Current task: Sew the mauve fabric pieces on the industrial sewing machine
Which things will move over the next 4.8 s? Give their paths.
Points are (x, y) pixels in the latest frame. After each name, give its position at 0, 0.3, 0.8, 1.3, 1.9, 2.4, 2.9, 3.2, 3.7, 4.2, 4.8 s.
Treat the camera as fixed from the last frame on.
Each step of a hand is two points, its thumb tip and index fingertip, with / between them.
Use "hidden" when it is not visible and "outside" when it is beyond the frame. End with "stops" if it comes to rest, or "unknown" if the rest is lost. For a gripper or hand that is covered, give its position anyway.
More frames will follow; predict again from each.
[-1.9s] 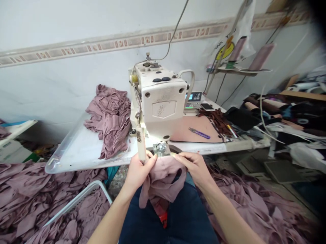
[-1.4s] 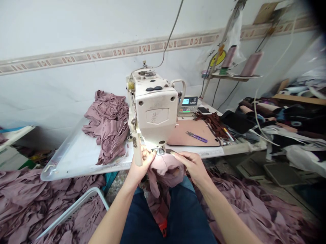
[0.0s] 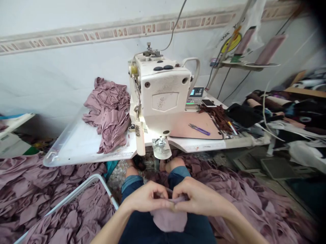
mauve fabric piece: (170, 217) (166, 191) (157, 183) (170, 165) (166, 168) (170, 168) (243, 201) stops
mauve fabric piece: hidden hidden hidden hidden hidden (119, 131) (159, 190) (162, 187) (169, 202) (161, 188) (165, 175)
left hand: (173, 208)/(165, 208) (159, 178)/(160, 174) (155, 162)/(158, 168) (156, 146)/(149, 150) (130, 145)/(132, 144) (121, 140)/(122, 139) (156, 173)/(155, 170) (160, 176)/(160, 174) (164, 192)/(161, 195) (155, 174)/(159, 178) (155, 156)/(152, 162)
right hand: (173, 208)/(181, 212) (173, 176)/(175, 185) (175, 162)/(175, 169) (177, 146)/(177, 151) (184, 168)/(188, 180) (189, 171)/(193, 181) (217, 171)/(218, 177) (156, 190)/(164, 201) (165, 187)/(166, 192) (168, 173)/(172, 183) (169, 154)/(172, 163)

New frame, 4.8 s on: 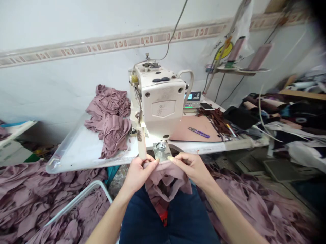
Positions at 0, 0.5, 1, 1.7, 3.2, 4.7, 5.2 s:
mauve fabric piece: (167, 179) (167, 165) (161, 168) (176, 192) (167, 174) (222, 198) (238, 200)
mauve fabric piece: hidden hidden hidden hidden hidden (131, 158) (168, 186)
left hand: (157, 160)/(154, 166) (158, 146)/(151, 151) (146, 155)/(143, 161) (163, 186)/(159, 191) (158, 155)/(153, 160) (146, 172)/(147, 175) (161, 179)/(163, 176)
right hand: (170, 157)/(174, 167) (173, 146)/(174, 154) (180, 158)/(179, 166) (177, 179)/(182, 188) (172, 155)/(173, 162) (221, 169)/(228, 174) (156, 205)/(155, 191)

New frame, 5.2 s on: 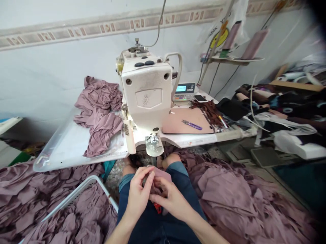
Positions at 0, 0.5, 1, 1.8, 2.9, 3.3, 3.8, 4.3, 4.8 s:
mauve fabric piece: (160, 179) (156, 194) (146, 185) (149, 171) (145, 165) (165, 183) (168, 223) (153, 187) (152, 176)
left hand: (153, 172)/(155, 169) (155, 181)/(152, 185) (147, 173)/(152, 174) (148, 146)/(143, 150) (136, 153)/(138, 156) (155, 181)/(152, 187) (173, 207)/(167, 219) (151, 176)/(153, 171) (148, 159)/(150, 168)
right hand: (147, 198)/(147, 184) (159, 179)/(162, 183) (161, 171)/(164, 179) (162, 145)/(165, 151) (153, 164)/(149, 166) (168, 179)/(176, 185) (168, 219)/(168, 214) (163, 170)/(168, 177) (168, 155)/(170, 160)

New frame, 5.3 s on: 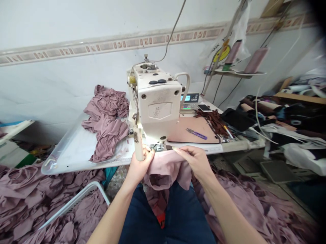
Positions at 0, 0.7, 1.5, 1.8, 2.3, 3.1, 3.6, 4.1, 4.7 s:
mauve fabric piece: (167, 169) (165, 187) (224, 204) stops
mauve fabric piece: hidden hidden (118, 152) (136, 176) (155, 196) (156, 206) (159, 192) (161, 177) (165, 166)
left hand: (155, 150)/(149, 154) (116, 153)/(117, 149) (128, 158)/(129, 159) (153, 174)/(147, 170) (156, 191)/(152, 190) (160, 192)/(154, 197) (154, 181)/(158, 181) (153, 160)/(150, 168) (156, 148)/(149, 153)
right hand: (175, 149)/(175, 153) (184, 188)/(191, 200) unknown

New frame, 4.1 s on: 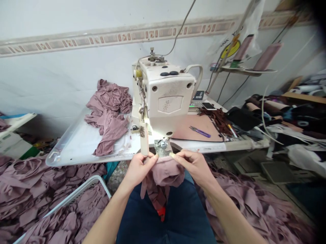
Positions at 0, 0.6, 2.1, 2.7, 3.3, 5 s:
mauve fabric piece: (165, 172) (171, 161) (171, 216) (170, 187) (167, 174) (245, 204)
left hand: (157, 155)/(154, 163) (160, 143)/(153, 148) (171, 201)/(164, 215) (161, 173)/(164, 175) (158, 151)/(154, 154) (155, 168)/(150, 169)
right hand: (173, 155)/(176, 164) (175, 145)/(176, 151) (171, 216)/(178, 222) (176, 171)/(177, 179) (174, 151)/(175, 156) unknown

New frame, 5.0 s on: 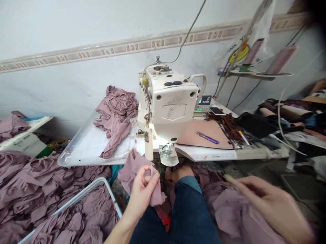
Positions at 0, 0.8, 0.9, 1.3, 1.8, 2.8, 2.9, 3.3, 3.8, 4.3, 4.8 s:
mauve fabric piece: (138, 175) (174, 202) (175, 202) (168, 198) (168, 186) (166, 171) (162, 171) (157, 174) (180, 208) (179, 205) (177, 186)
left hand: (159, 173)/(155, 174) (163, 191)/(158, 196) (166, 190)/(160, 194) (163, 179)/(166, 180) (162, 162)/(159, 173) (156, 151)/(152, 155) (153, 154)/(148, 159) (151, 159)/(150, 163) (172, 203)/(170, 195) (168, 189)/(167, 189) (163, 170)/(164, 172)

